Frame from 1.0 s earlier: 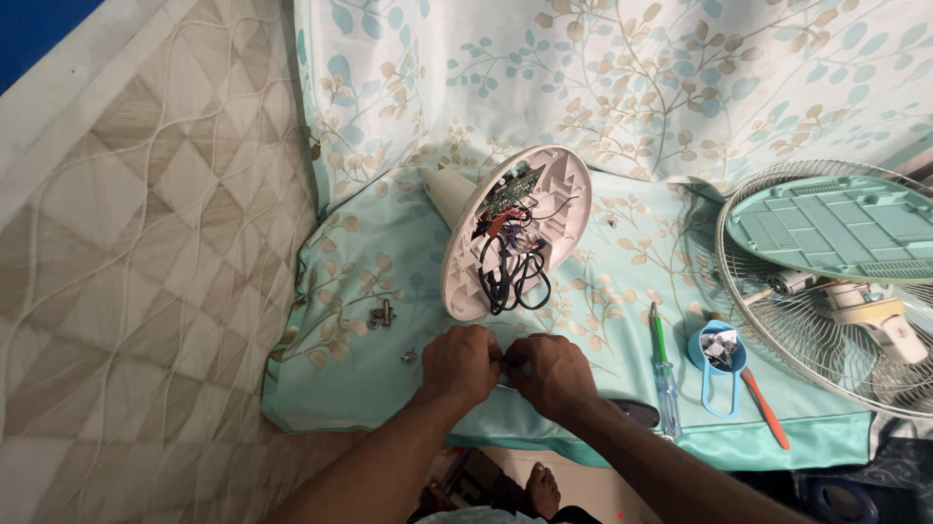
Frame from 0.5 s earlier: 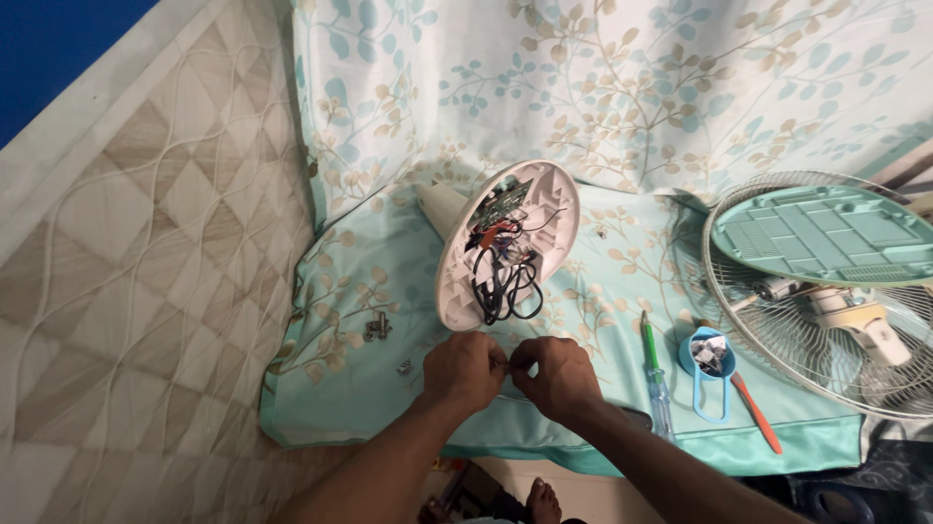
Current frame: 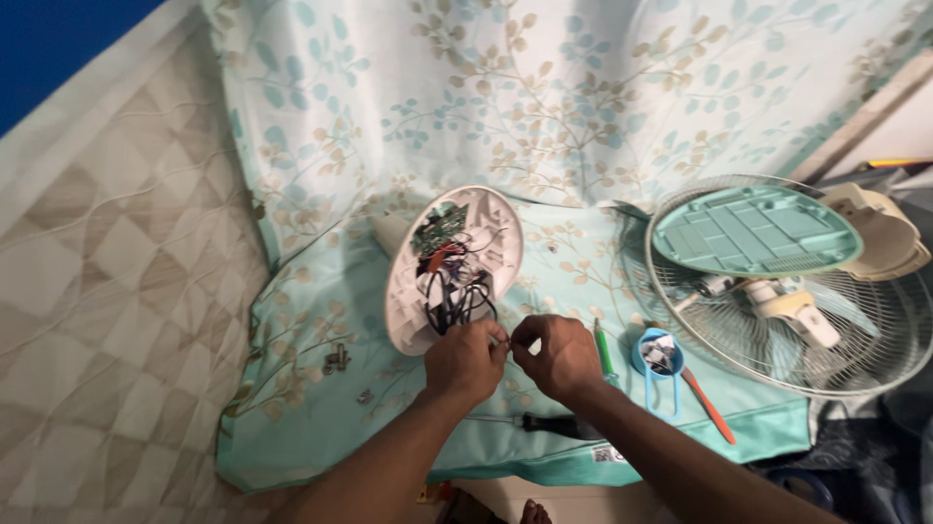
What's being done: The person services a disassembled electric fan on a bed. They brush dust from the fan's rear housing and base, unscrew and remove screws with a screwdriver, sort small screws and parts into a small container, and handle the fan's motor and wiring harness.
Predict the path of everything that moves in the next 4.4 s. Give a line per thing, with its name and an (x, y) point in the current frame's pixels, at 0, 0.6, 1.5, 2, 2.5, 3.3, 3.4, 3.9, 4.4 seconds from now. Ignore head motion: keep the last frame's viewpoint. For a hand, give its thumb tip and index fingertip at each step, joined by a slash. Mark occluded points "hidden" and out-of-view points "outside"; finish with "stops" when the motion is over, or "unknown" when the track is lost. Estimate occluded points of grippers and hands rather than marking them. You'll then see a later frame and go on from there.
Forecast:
small metal clip: (507, 344) (620, 322) (658, 338) hidden hidden hidden hidden hidden hidden
left hand: (505, 348)/(501, 343) (616, 326)/(608, 320) (650, 346)/(655, 332) (644, 355)/(648, 337) (625, 348)/(624, 336) (493, 344)/(490, 334) (468, 348)/(464, 337) (366, 395)/(363, 387) (360, 409)/(351, 394)
right hand: (517, 350)/(517, 343) (628, 328)/(629, 321) (670, 342)/(669, 335) (662, 350)/(659, 340) (644, 337)/(642, 328) (505, 332)/(502, 326) (479, 338)/(475, 330) (378, 383)/(376, 371) (373, 398)/(369, 381)

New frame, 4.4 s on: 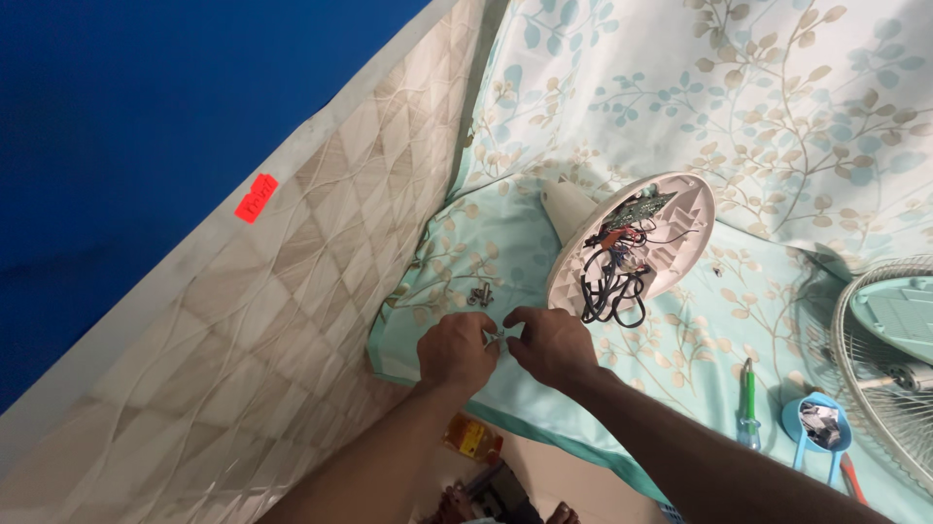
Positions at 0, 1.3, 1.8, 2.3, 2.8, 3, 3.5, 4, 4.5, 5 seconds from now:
small metal clip: (496, 336) (521, 271) (589, 257) (698, 300) (809, 376) (839, 398) (836, 422) (821, 430) hidden hidden
left hand: (496, 347)/(491, 332) (517, 274)/(510, 269) (589, 260)/(574, 259) (702, 304)/(689, 300) (815, 377)/(805, 372) (847, 400)/(836, 394) (845, 428)/(835, 421) (832, 433)/(828, 425) (828, 423)/(824, 416) (758, 403)/(752, 395)
right hand: (510, 343)/(509, 327) (530, 274)/(536, 269) (602, 263)/(603, 259) (717, 308)/(716, 309) (843, 392)/(837, 392) (881, 411)/(875, 406) (865, 436)/(858, 425) (846, 447)/(841, 435) (856, 429)/(852, 419) (798, 392)/(794, 383)

